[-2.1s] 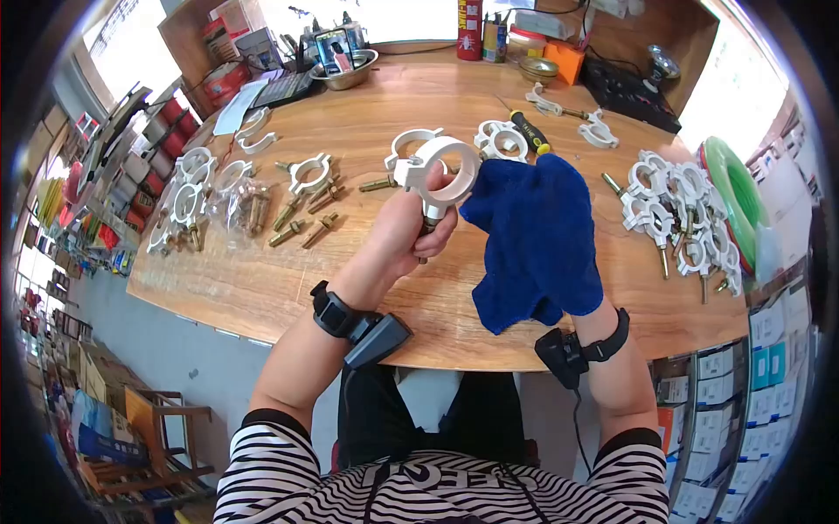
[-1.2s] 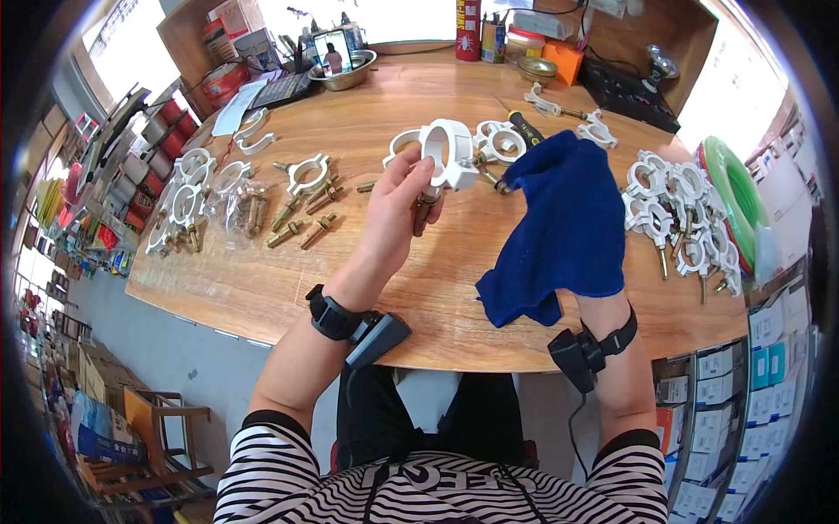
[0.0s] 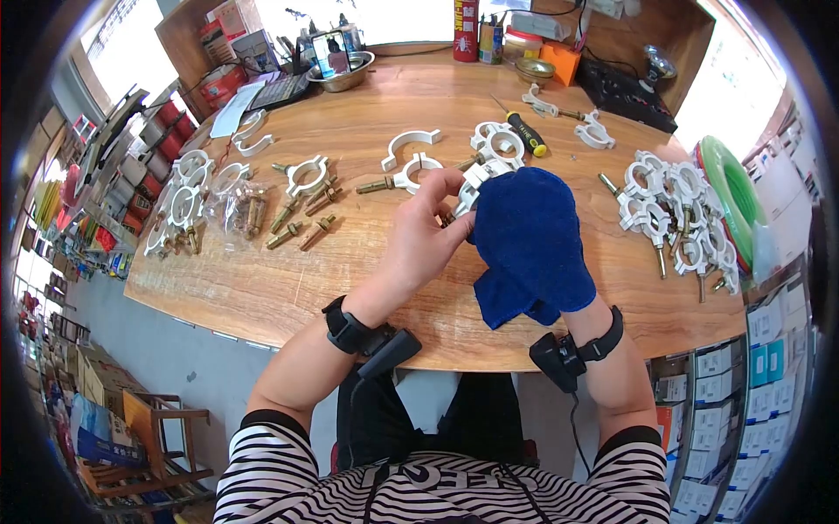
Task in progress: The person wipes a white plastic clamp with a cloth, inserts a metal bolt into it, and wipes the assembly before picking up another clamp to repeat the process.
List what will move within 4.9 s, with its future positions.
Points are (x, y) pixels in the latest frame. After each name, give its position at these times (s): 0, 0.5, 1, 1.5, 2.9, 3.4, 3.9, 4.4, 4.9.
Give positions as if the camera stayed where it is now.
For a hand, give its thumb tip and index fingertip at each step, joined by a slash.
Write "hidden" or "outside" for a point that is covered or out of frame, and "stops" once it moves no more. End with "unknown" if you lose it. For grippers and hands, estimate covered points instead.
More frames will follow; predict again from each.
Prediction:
left hand: (472, 215)/(463, 187) (478, 220)/(469, 190) (480, 226)/(472, 193) (477, 204)/(465, 191) (481, 220)/(479, 185) (487, 226)/(486, 191) stops

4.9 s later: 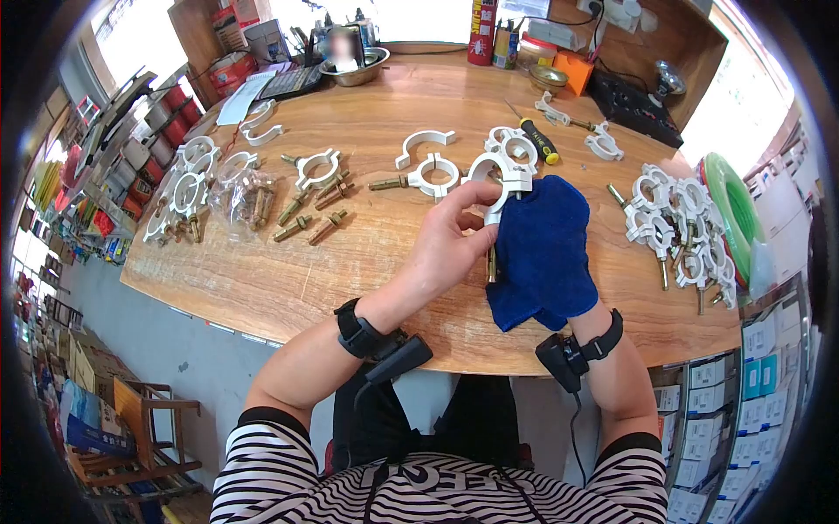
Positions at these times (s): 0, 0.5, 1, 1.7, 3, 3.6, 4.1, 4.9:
blue cloth: (543, 252) (541, 252) (548, 252) (552, 252) (548, 251) (546, 254) (541, 255) (524, 264)
white plastic ring clamp with bolt: (498, 183) (496, 183) (504, 186) (508, 209) (472, 185) (473, 189) (474, 191) (469, 173)
left hand: (500, 229)/(500, 197) (500, 226)/(500, 196) (508, 231)/(509, 195) (467, 169)/(494, 180) (439, 152)/(458, 183) (453, 162)/(459, 189) (453, 162)/(461, 191) (432, 157)/(453, 184)
right hand: (504, 225)/(514, 216) (505, 231)/(512, 218) (506, 227)/(515, 216) (500, 238)/(519, 215) (507, 243)/(500, 220) (507, 250)/(501, 231) (499, 236)/(500, 232) (471, 240)/(471, 232)

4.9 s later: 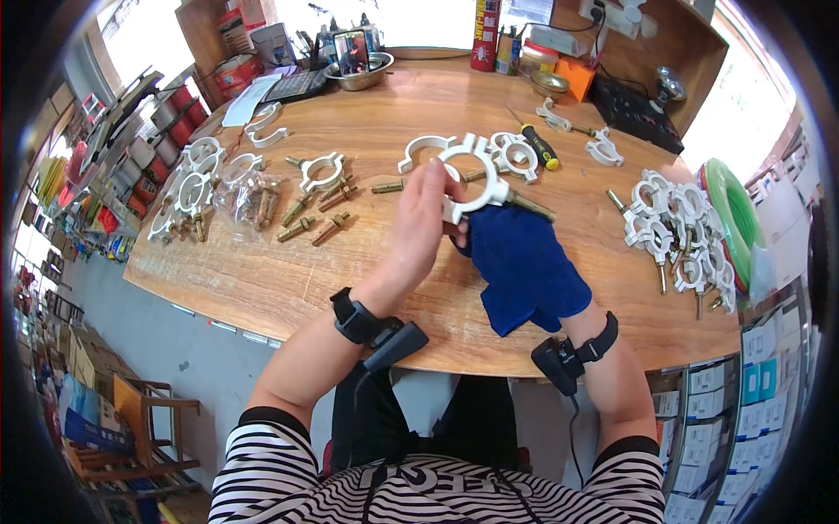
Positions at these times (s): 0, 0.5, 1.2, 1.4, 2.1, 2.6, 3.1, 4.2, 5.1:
white plastic ring clamp with bolt: (468, 177) (483, 181) (490, 179) (483, 173) (493, 167) (488, 164) (490, 166) (472, 154) (470, 151)
left hand: (432, 161)/(453, 188) (458, 169)/(473, 196) (468, 179)/(480, 193) (456, 174)/(474, 182) (484, 196)/(485, 185) (472, 187)/(476, 179) (472, 187)/(478, 179) (452, 169)/(468, 166) (448, 165)/(463, 166)
right hand: (470, 242)/(470, 235) (495, 216)/(494, 220) (492, 234)/(484, 219) (490, 235)/(486, 207) (491, 230)/(491, 215) (491, 234)/(493, 221) (490, 235)/(493, 224) (487, 230)/(488, 220) (476, 234)/(491, 229)

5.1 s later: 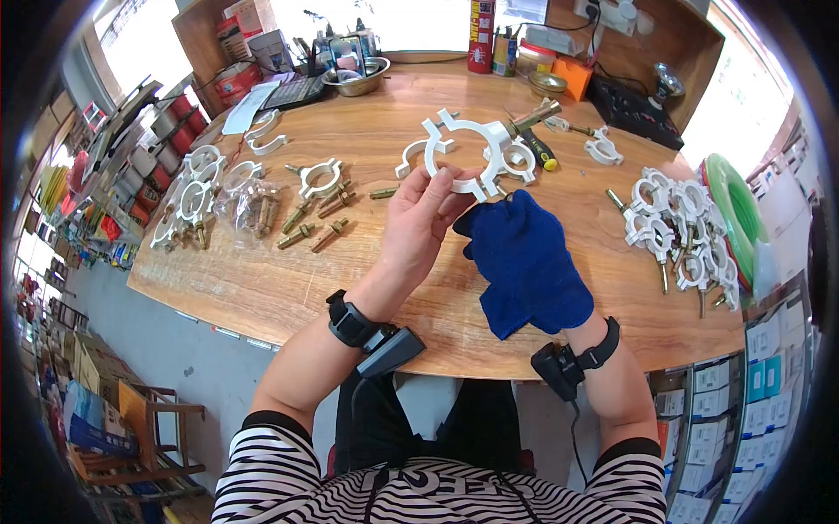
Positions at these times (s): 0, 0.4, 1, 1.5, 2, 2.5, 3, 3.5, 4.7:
blue cloth: (523, 263) (529, 264) (527, 263) (524, 264) (493, 287) (486, 290) stops
white plastic ring clamp with bolt: (463, 155) (480, 166) (479, 166) (476, 164) (457, 142) (490, 175) (698, 275) (651, 286) (649, 266)
left hand: (441, 170)/(457, 170) (462, 183)/(474, 182) (458, 180)/(474, 180) (457, 178)/(470, 178) (426, 156)/(439, 156) (457, 180)/(476, 180) outside outside unknown
right hand: (471, 238)/(487, 232) (490, 242)/(485, 222) (485, 235)/(480, 217) (488, 233)/(470, 193) (484, 231)/(485, 226) (569, 196)/(582, 164) (712, 273)/(712, 279) (663, 327)/(669, 340) outside

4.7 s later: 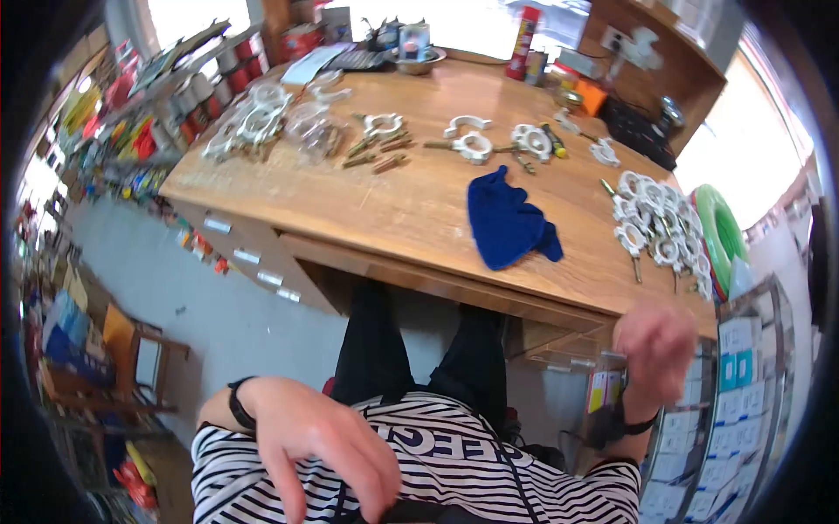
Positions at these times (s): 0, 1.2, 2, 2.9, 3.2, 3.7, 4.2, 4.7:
blue cloth: (507, 223) (507, 223) (507, 223) (507, 223) (507, 223) (510, 230) (545, 195) (538, 205)
left hand: outside/(377, 513) (127, 458)/(142, 452) (248, 334)/(262, 319) (541, 273)/(561, 196) (543, 266)/(582, 210) (517, 195)/(507, 188) (553, 207)/(530, 205) (539, 151)/(544, 160)
right hand: (660, 362)/(650, 351) (109, 315)/(112, 321) (131, 410)/(148, 404) (525, 213)/(526, 201) (517, 220)/(510, 196) (536, 213)/(550, 211) (568, 143)/(565, 160) (576, 200)/(579, 181)

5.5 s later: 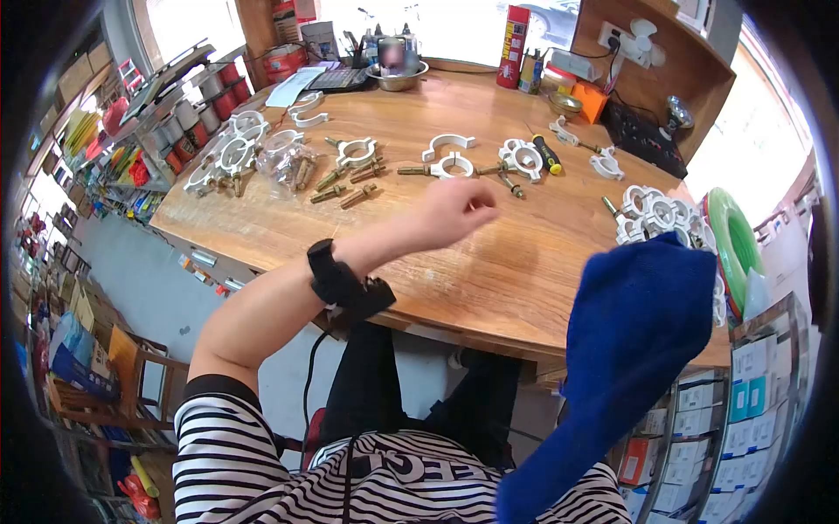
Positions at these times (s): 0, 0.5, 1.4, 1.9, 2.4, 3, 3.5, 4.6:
blue cloth: (629, 347) (593, 230) (570, 191) (550, 210) (542, 217) (535, 213) (526, 226) (527, 226)
white plastic ring clamp with bolt: (452, 168) (455, 170) (488, 139) (489, 177) (495, 186) (492, 170) (486, 166) (482, 155)
left hand: (500, 217)/(494, 209) (437, 177)/(439, 165) (461, 137)/(485, 146) (468, 156)/(488, 185) (475, 165)/(492, 195) (472, 158)/(488, 187) (467, 158)/(484, 181) (460, 147)/(479, 169)
right hand: (548, 370)/(551, 325) (560, 283)/(532, 232) (544, 199)/(551, 180) (512, 214)/(515, 186) (502, 224)/(505, 193) (500, 214)/(513, 194) (506, 217)/(501, 206) (491, 219)/(498, 209)

